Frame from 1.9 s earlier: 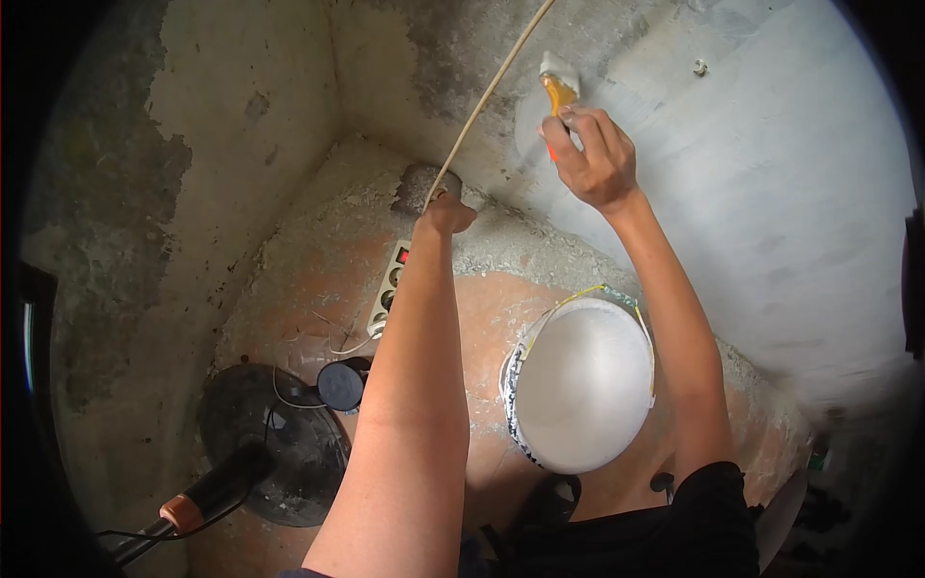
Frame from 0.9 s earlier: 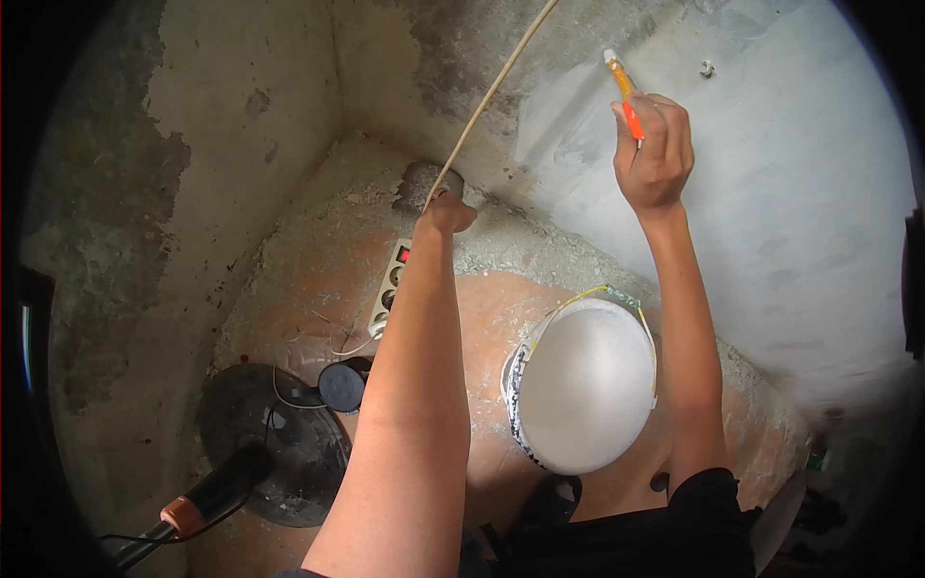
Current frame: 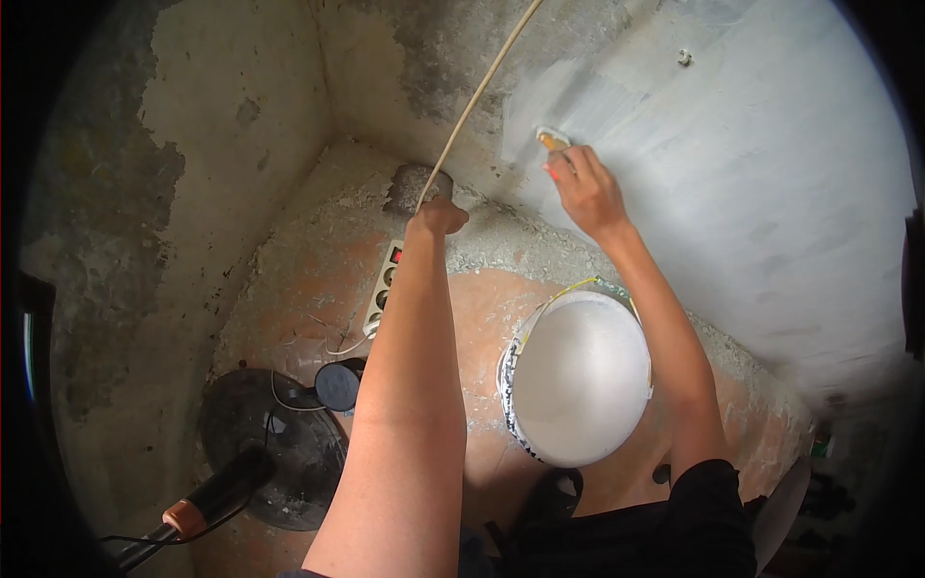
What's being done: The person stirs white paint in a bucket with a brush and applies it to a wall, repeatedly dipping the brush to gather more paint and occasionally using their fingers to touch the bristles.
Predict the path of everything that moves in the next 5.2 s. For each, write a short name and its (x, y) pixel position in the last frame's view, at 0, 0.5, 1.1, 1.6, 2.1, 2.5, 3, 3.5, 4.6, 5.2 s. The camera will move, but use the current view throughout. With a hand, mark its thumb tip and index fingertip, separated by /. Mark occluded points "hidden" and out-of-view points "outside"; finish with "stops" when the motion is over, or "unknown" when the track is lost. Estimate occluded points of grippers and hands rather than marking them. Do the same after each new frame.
paintbrush with yellow and orange handle: (554, 144) (582, 166) (512, 142) (544, 79) (518, 93) outside (533, 122) outside (676, 2) (625, 29)
right hand: (555, 166)/(557, 160) (591, 171)/(600, 162) (522, 142)/(530, 134) (548, 88)/(561, 82) (519, 93)/(535, 89) (624, 8)/(644, 0) (532, 155)/(532, 153) outside (664, 30)/(674, 25) (646, 25)/(659, 23)

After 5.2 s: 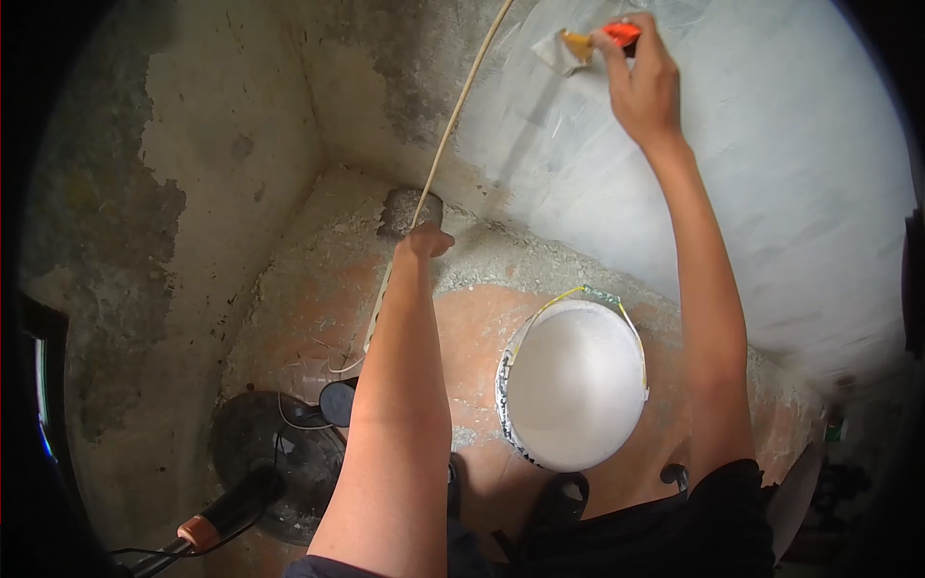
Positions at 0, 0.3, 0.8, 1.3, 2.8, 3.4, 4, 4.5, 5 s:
paintbrush with yellow and orange handle: (581, 45) (549, 72) (550, 92) (607, 39) (720, 4) (584, 96) (550, 176) (634, 53) (607, 138)
beige extension cord with power strip: (435, 163) (434, 161) (434, 162) (431, 151) (430, 148) (428, 145) (437, 149) (442, 151) (447, 147)
right hand: (600, 38)/(614, 34) (570, 54)/(588, 47) (568, 84)/(587, 73) (621, 28)/(637, 24) outside (593, 99)/(608, 95) (555, 174)/(568, 171) (655, 50)/(667, 46) (620, 135)/(633, 130)

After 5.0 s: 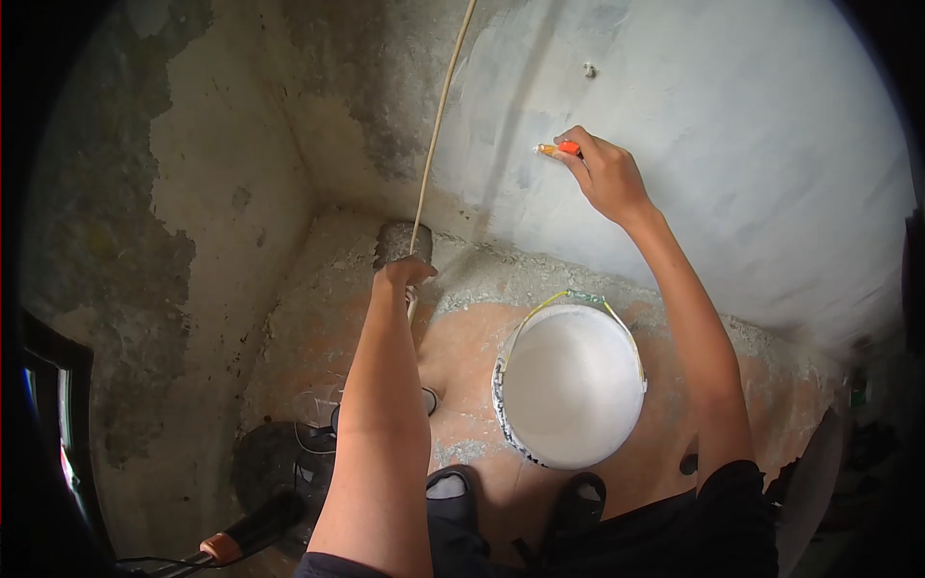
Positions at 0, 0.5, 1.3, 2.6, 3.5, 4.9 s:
paintbrush with yellow and orange handle: (552, 149) (581, 92) outside hidden hidden (649, 282)
beige extension cord with power strip: (425, 179) (416, 174) (453, 171) (397, 166) (396, 160) (421, 151)
left hand: (435, 273)/(419, 280) (435, 271)/(423, 278) (444, 275)/(430, 292) (402, 204)/(416, 219) (391, 199)/(415, 210) (450, 188)/(440, 205)
right hand: (562, 144)/(575, 137) outside outside outside unknown

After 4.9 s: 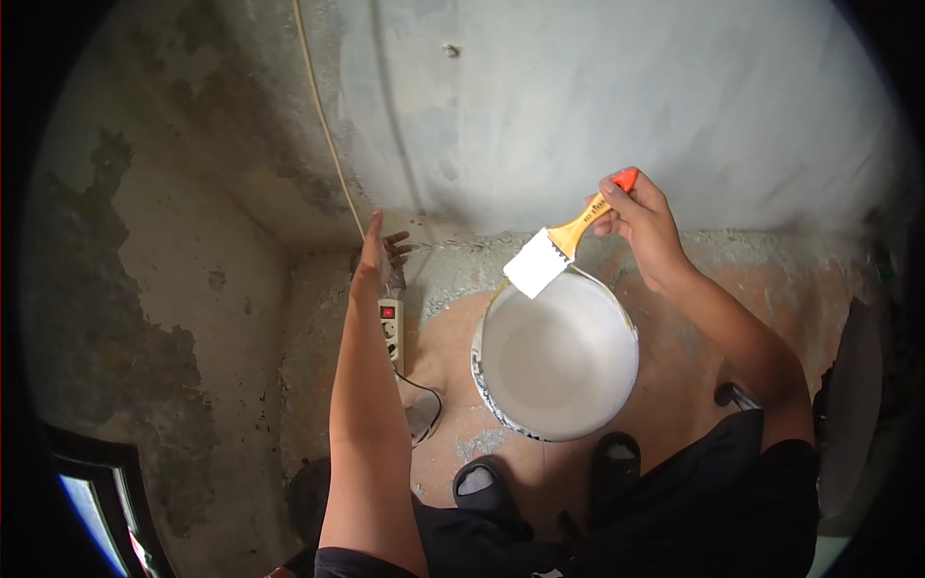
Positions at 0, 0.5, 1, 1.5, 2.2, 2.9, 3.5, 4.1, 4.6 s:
paintbrush with yellow and orange handle: (569, 236) (578, 252) (522, 246) (435, 241) (351, 193) (307, 135) (326, 173) (303, 144) (301, 119)
beige extension cord with power strip: (344, 185) (341, 183) (341, 212) (335, 219) stops
left hand: (376, 209)/(383, 224) (394, 219)/(388, 234) (383, 249)/(373, 254) (367, 252)/(361, 255) (360, 254)/(352, 254) stops
right hand: (607, 181)/(601, 192) (621, 195)/(609, 208) (561, 204)/(551, 212) (431, 215)/(450, 220) (343, 197)/(351, 188) (299, 136)/(311, 127) (315, 173)/(324, 160) (292, 134)/(307, 122) (278, 87)/(295, 83)

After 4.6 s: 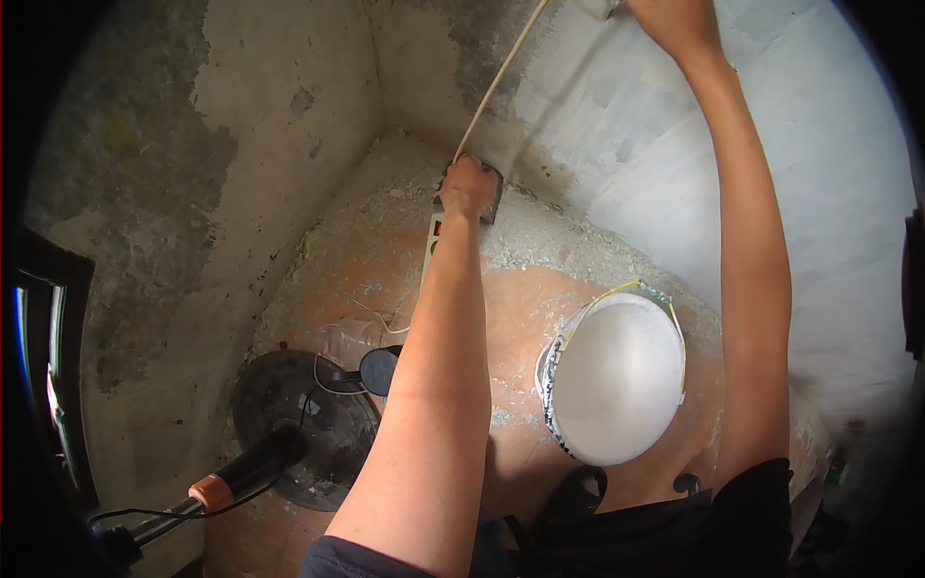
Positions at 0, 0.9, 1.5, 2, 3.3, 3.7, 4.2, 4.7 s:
paintbrush with yellow and orange handle: (601, 6) (533, 126) (564, 56) (533, 122) hidden (877, 183) (837, 344) (843, 374)
beige extension cord with power strip: (477, 114) (465, 116) (466, 118) (465, 117) (481, 109) (495, 83) (565, 24) (819, 129)
left hand: (489, 172)/(474, 168) (479, 169)/(466, 167) (481, 171)/(469, 167) (479, 171)/(467, 169) (485, 176)/(473, 171) (495, 176)/(478, 161) (576, 102)/(561, 96) (773, 117)/(772, 125)
right hand: outside (525, 124)/(530, 119) (556, 85)/(552, 85) (526, 125)/(535, 119) unknown

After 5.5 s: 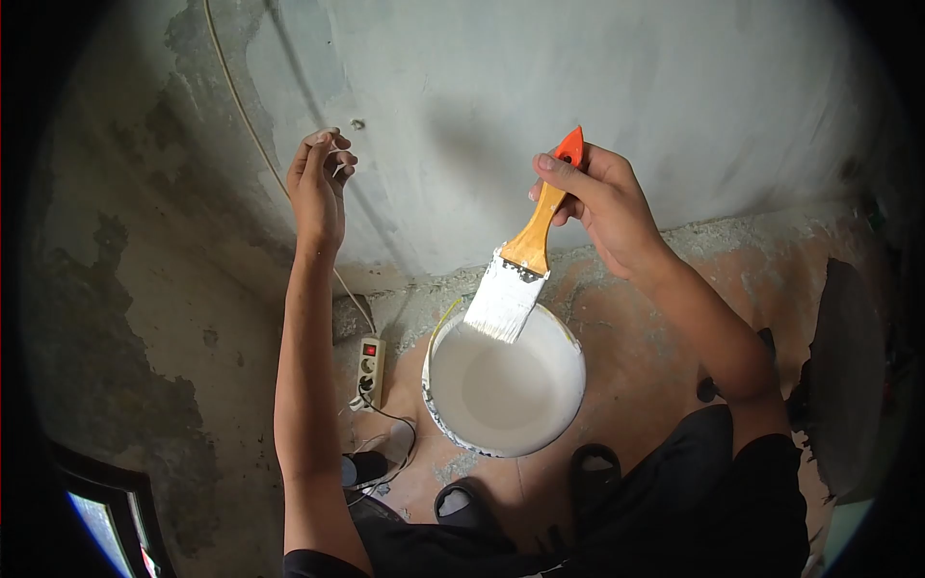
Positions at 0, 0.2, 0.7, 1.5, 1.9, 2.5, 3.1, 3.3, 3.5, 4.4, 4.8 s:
paintbrush with yellow and orange handle: (530, 243) (530, 254) (560, 250) (574, 252) (605, 256) (668, 301) (667, 320) (666, 321) (661, 321) (666, 300) (661, 302)
left hand: (323, 136)/(337, 133) (350, 137)/(364, 136) (526, 298)/(543, 265) (554, 293)/(560, 280) (570, 302)/(577, 285) (568, 292)/(574, 277) (526, 261)/(518, 256) (513, 248)/(509, 248) (508, 246)/(503, 247) (495, 246)/(491, 251) (492, 250)/(491, 248)
right hand: (542, 154)/(541, 176) (531, 169)/(545, 189) (545, 165)/(579, 190) (553, 182)/(588, 205) (598, 187)/(630, 213) (715, 270)/(738, 275) (742, 235)/(728, 254) (743, 234)/(725, 254) (741, 229)/(718, 250) (724, 210)/(712, 255) (716, 212)/(705, 260)

